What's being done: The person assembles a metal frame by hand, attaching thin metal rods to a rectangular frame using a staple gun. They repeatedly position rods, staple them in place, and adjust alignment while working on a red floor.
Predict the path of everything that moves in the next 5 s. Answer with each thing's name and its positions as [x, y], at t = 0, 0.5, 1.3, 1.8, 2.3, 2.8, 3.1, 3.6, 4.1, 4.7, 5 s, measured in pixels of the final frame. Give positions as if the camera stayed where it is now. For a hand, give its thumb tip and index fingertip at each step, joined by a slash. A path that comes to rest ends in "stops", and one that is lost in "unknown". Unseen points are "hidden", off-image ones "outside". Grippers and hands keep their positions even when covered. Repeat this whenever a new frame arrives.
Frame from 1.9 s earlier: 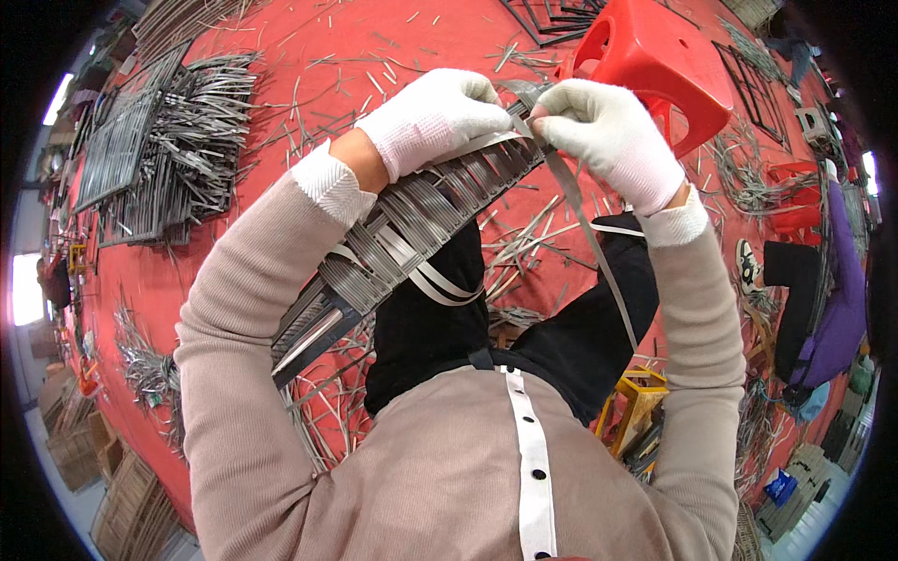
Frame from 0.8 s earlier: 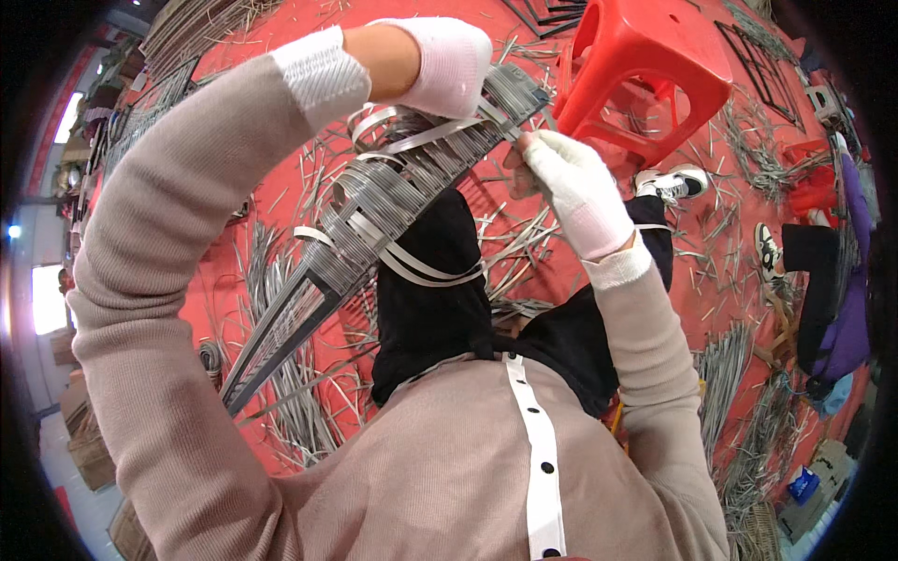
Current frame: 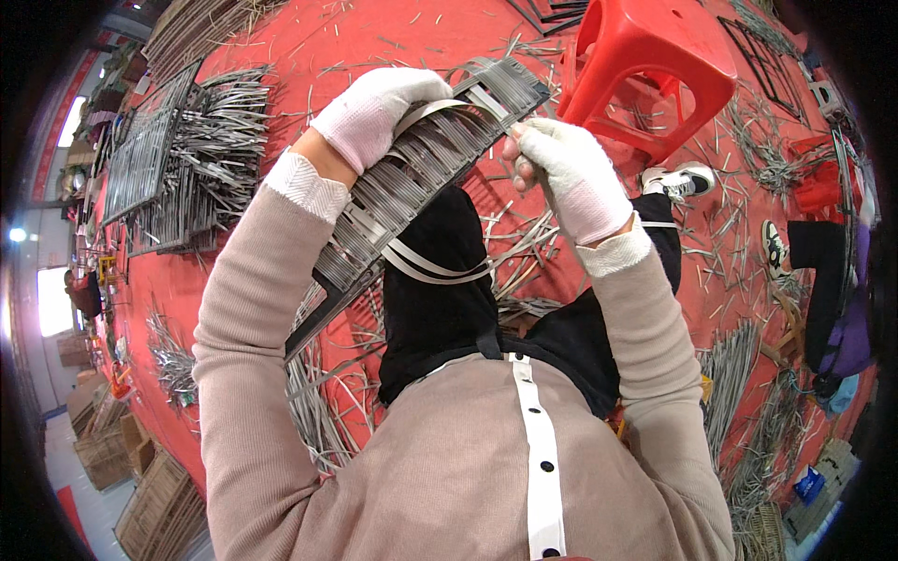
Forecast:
gray woven slatted panel: [393, 199] [380, 201] [407, 229] [392, 240] [389, 246] [378, 232] [326, 289] [327, 189] [330, 195] [327, 247] [318, 268]
black pneumatic staple gun: [673, 435] [673, 435] [724, 359] [294, 99] [312, 100] [324, 164] [703, 400] [676, 466] [676, 466] hidden hidden
long gray strips: [508, 129] [559, 244] [586, 224] [581, 211] [579, 210] [570, 211] [570, 211] [570, 211] [570, 211] [474, 92] [562, 162]
left hand: [442, 94]/[449, 107] [430, 81]/[419, 93] [477, 103]/[475, 100] [477, 105]/[474, 104] [489, 102]/[482, 98] [465, 85]/[443, 78] [423, 186]/[445, 67] [273, 175]/[262, 98] [336, 149]/[291, 81] [422, 146]/[435, 105] [508, 157]/[555, 120]
right hand: [518, 130]/[505, 159] [679, 306]/[689, 294] [729, 357]/[729, 365] [628, 137]/[634, 143] [632, 141]/[635, 151] [735, 250]/[741, 284] [709, 397]/[721, 379] [700, 381]/[723, 374] [361, 174]/[384, 135] [439, 119]/[473, 78] [529, 198]/[523, 168]

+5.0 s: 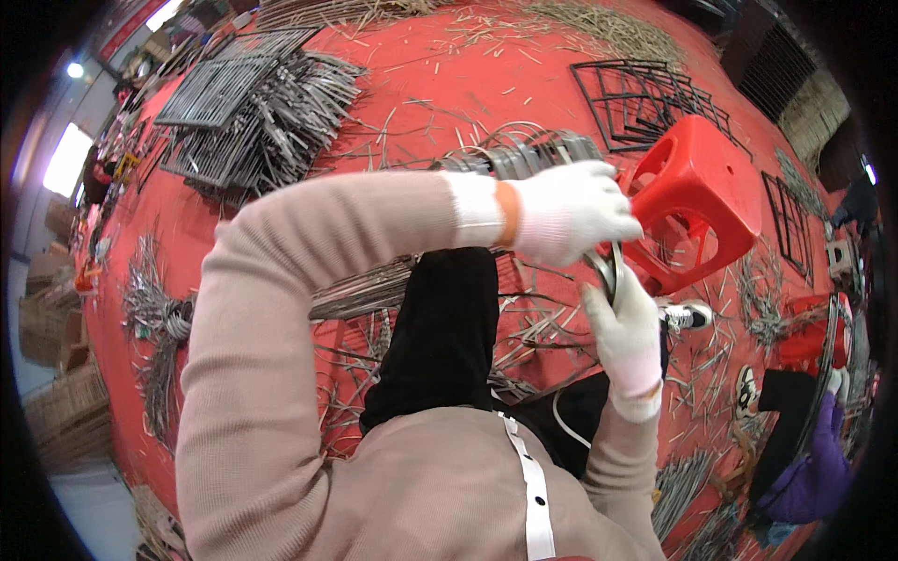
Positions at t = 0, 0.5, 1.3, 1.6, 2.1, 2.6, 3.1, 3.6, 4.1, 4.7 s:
gray woven slatted panel: [393, 273] [393, 273] [330, 220] [351, 216] [404, 178] [405, 189] [403, 198] [413, 117] [505, 53] [570, 112]
long gray strips: [612, 269] [564, 96] hidden hidden hidden hidden hidden hidden hidden hidden
left hand: [580, 251]/[624, 237] outside [263, 288]/[258, 254] [300, 244]/[287, 246] [351, 134]/[316, 117] [345, 106]/[333, 123] [339, 167]/[321, 169] [328, 173]/[339, 169] [390, 62]/[391, 53] [476, 133]/[490, 146]
right hand: [591, 288]/[593, 264] [328, 285]/[325, 214] [360, 170]/[357, 124] [387, 132]/[373, 101] [517, 187]/[510, 182] [527, 253]/[518, 238] [513, 246]/[499, 251] [536, 111]/[542, 114] [664, 134]/[657, 135] [691, 179]/[700, 176]

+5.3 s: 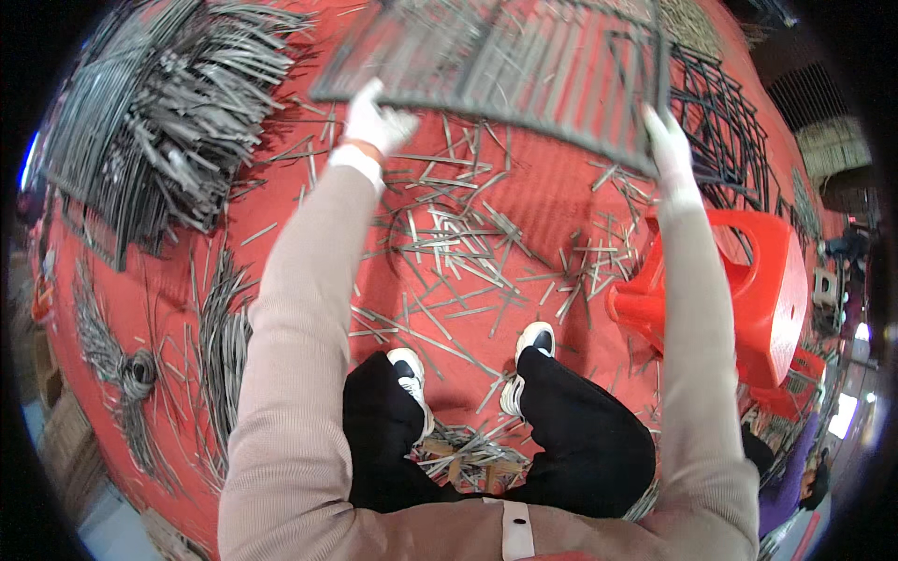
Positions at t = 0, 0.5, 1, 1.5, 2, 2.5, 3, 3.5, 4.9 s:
gray woven slatted panel: [512, 63] [435, 22] stops
red plastic stool: [730, 295] [730, 295] [745, 305] [730, 325] stops
bare black metal frame: hidden [671, 127] [671, 127] [671, 127] [671, 127] [650, 144] [637, 197] [653, 372] [607, 507]
left hand: [377, 83]/[388, 87] [338, 340]/[338, 342] [331, 327]/[328, 320] [501, 260]/[491, 237] [509, 252]/[472, 205] [511, 256]/[475, 207] [508, 245]/[476, 199] [379, 297]/[428, 290] outside
right hand: [643, 112]/[651, 105] [608, 321]/[610, 292] [683, 297]/[686, 288] [688, 351]/[688, 351] [639, 197]/[638, 192] [609, 175]/[616, 179] [561, 175]/[565, 165] [561, 412]/[569, 398] [739, 456]/[746, 449]

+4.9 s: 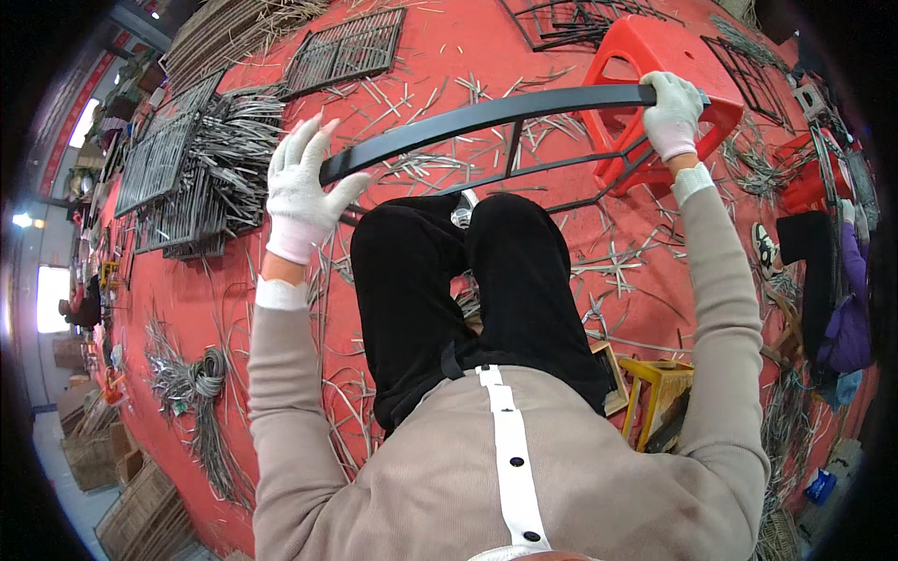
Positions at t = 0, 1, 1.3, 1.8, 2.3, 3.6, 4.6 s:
black pneumatic staple gun: [671, 424] [671, 424] [671, 424] [671, 424] [671, 424] [420, 214] [418, 198]
bare black metal frame: [505, 147] [405, 117] [446, 106] [481, 84] [497, 98] [429, 125] [441, 117]
short gray strip: hidden hidden [550, 226] [441, 77] [265, 138] [314, 139] [290, 125]
left hand: [352, 168]/[332, 138] [301, 137]/[289, 130] [302, 177]/[290, 155] [361, 153]/[339, 126] [317, 146]/[334, 138] [331, 155]/[321, 155] [328, 152]/[312, 143]
right hand: [652, 92]/[641, 78] [538, 205]/[539, 208] [547, 233]/[548, 234] [452, 156]/[441, 149] [620, 329]/[631, 312] [429, 236]/[414, 184] [423, 226]/[414, 175]

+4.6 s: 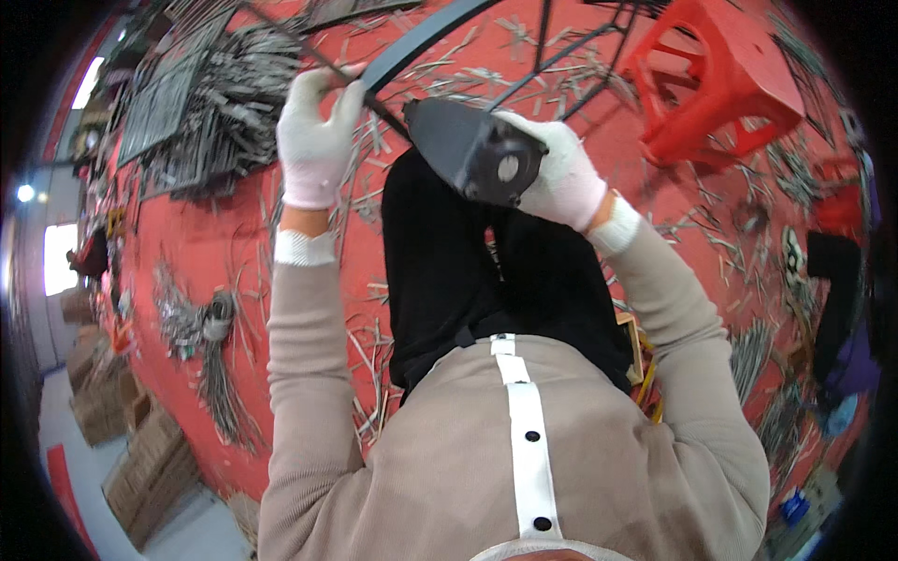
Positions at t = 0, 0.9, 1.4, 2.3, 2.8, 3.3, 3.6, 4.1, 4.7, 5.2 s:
black pneumatic staple gun: [477, 151] [706, 415] hidden hidden hidden hidden [707, 393] [718, 330] [446, 170] [451, 172]
bare black metal frame: [505, 56] [549, 63] [573, 134] [529, 149] [532, 141] [543, 147] [550, 145] [541, 139] [486, 112] [478, 118]
short gray strip: [312, 53] hidden hidden [492, 270] [468, 199] [456, 192] [457, 189] [470, 199] [477, 209] [481, 208]
left hand: [358, 86]/[338, 74] [394, 103]/[383, 88] [469, 232]/[467, 213] [493, 251]/[486, 216] [498, 241]/[486, 225] [478, 211]/[485, 219] [478, 212]/[482, 217] [472, 191]/[469, 197] [475, 199]/[475, 201] [480, 198]/[479, 199]
right hand: [473, 181]/[468, 121] [703, 355]/[724, 345] [694, 106]/[674, 106] [505, 270]/[496, 262] [467, 215]/[473, 211] [699, 333]/[705, 323] [691, 407]/[705, 414] [717, 331]/[714, 341] [485, 177]/[506, 181] [486, 181]/[508, 182]

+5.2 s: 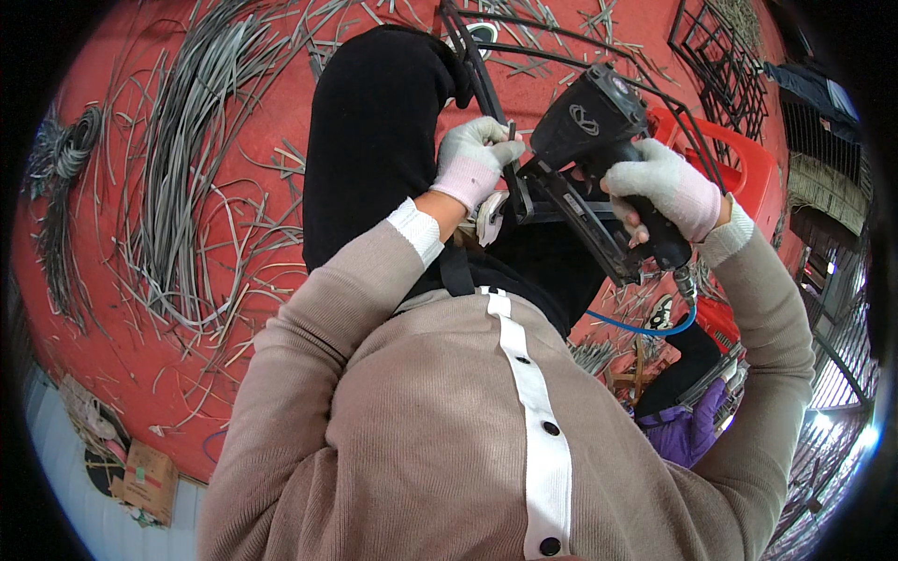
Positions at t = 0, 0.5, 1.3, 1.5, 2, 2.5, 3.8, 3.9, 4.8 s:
black pneumatic staple gun: [596, 151] [626, 173] [565, 393] [565, 391] [567, 389] [567, 389] [567, 389] [567, 389] hidden
bare black metal frame: [589, 84] [608, 104] [583, 145] [581, 134] [560, 150] [627, 181] [679, 181] [705, 167] [610, 83]
short gray strip: [512, 157] [511, 158] hidden hidden hidden [476, 125] hidden hidden hidden
small metal cutters: hidden hidden hidden hidden [518, 255] [690, 269] [579, 283] hidden hidden
left hand: [520, 148]/[516, 147] [516, 140]/[508, 141] [442, 71]/[454, 91] [435, 75]/[446, 99] [435, 87]/[444, 104] [486, 127]/[480, 131] [581, 167]/[607, 145] [616, 119]/[634, 90] [329, 163]/[327, 160]
right hand: [603, 180]/[607, 190] [625, 208]/[622, 217] [547, 394]/[556, 403] [552, 375]/[568, 383] [505, 242]/[501, 248] [663, 301]/[675, 252] [570, 276]/[569, 278] [568, 271]/[580, 278] [698, 93]/[673, 87]

